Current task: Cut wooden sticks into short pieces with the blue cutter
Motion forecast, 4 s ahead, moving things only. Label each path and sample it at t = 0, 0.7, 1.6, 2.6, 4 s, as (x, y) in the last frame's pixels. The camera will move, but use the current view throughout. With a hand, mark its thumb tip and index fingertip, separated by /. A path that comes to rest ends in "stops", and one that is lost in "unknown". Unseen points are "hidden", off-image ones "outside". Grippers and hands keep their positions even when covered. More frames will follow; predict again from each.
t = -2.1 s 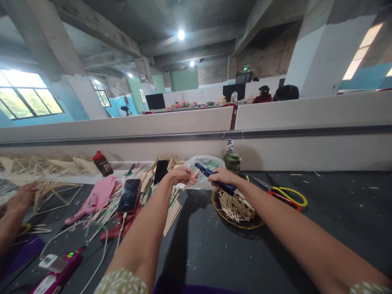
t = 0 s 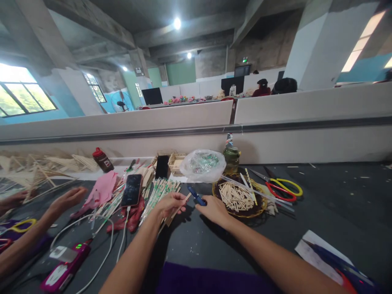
blue cutter: (200, 200) (201, 212) (203, 233) (201, 250) (201, 250)
wooden stick: (180, 207) (181, 218) (170, 216) (172, 202) (170, 202)
left hand: (188, 204)/(187, 201) (189, 217)/(187, 215) (176, 207)/(176, 206) (175, 204)/(175, 200) (174, 204)/(174, 200)
right hand: (198, 205)/(201, 208) (201, 218)/(206, 220) (204, 239)/(211, 234) (205, 190)/(206, 184) (210, 188)/(210, 188)

